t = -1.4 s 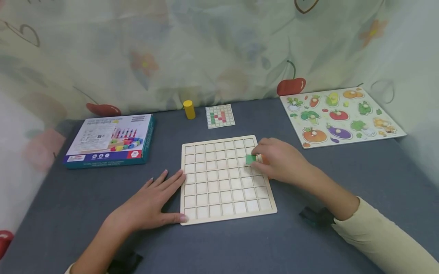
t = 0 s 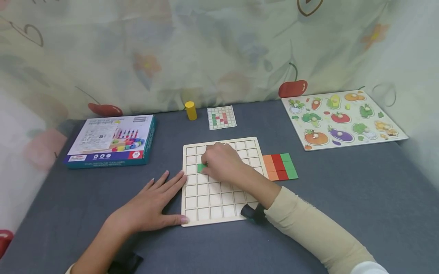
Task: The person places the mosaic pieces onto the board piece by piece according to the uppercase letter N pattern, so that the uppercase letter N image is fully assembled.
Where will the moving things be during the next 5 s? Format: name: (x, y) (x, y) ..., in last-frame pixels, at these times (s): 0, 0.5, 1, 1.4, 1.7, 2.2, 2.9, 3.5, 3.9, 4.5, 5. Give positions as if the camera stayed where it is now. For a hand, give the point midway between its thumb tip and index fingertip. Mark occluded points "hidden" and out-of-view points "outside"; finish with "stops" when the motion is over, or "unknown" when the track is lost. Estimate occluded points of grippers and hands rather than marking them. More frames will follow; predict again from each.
green square tile: (285, 158) (285, 158) (285, 157) (285, 157) (285, 157) (287, 157) (276, 156) (246, 163) (224, 169) (207, 176) (202, 179)
right hand: (206, 170) (207, 176) (257, 163) (281, 155) (281, 156) (284, 154) (275, 153) (246, 159) (225, 166) (208, 172) (203, 173)

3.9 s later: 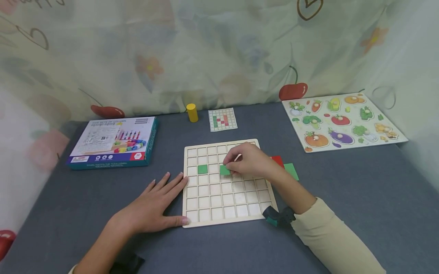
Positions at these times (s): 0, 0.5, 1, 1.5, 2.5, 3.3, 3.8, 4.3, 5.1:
green square tile: (225, 170) (208, 177) (203, 180) stops
green square tile: (289, 167) (289, 167) (289, 167) (289, 167) hidden (289, 167) (290, 167) (280, 165) (236, 180)
right hand: (226, 167) (209, 173) (204, 174) (204, 177) (266, 168) (286, 167) (287, 165) (278, 163) (237, 176)

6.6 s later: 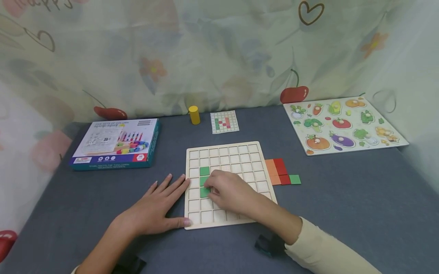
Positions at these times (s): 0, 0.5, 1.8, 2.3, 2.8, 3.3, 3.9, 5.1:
green square tile: (295, 180) (295, 180) (296, 179) (291, 178) (261, 185) (235, 195) (213, 204) (206, 204)
right hand: (208, 189) (235, 185) (294, 179) (289, 180) (264, 186) (237, 194) (217, 201) (209, 203)

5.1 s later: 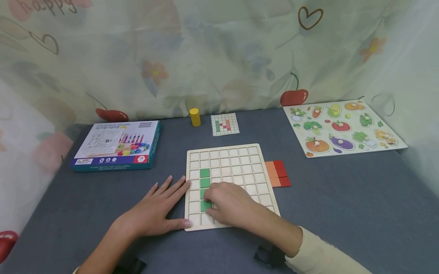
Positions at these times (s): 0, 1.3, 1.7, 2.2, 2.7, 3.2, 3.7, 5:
red square tile: (279, 164) (278, 164) (278, 164) (282, 162) (260, 169) (229, 179) (216, 182) (216, 182)
right hand: (209, 204) (276, 163) (277, 163) (280, 159) (260, 165) (231, 175) (219, 179) (276, 174)

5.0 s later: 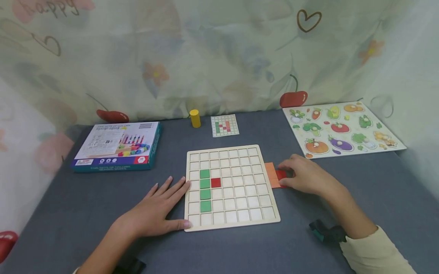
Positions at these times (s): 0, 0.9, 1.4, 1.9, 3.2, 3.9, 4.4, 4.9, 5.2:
red square tile: (281, 174) (283, 174) (277, 173) (248, 184) (228, 193) stops
right hand: (276, 175) (280, 172) (274, 170) (247, 180) (246, 185) (277, 184) (281, 183) (284, 180) (278, 180)

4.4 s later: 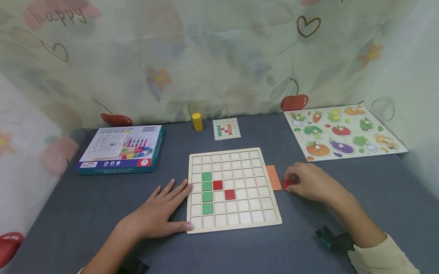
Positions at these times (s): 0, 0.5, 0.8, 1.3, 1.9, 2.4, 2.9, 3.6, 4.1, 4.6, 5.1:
red square tile: (288, 185) (290, 186) (283, 185) (259, 192) (243, 206) stops
orange square tile: (276, 186) (276, 186) (276, 186) (276, 186) (276, 186) (276, 186) (276, 185) (278, 191) (279, 194) (262, 186) (243, 188)
right hand: (283, 185) (286, 182) (280, 182) (258, 189) (243, 202) (244, 203) (273, 187) (278, 189) (278, 191) (261, 184) (244, 185)

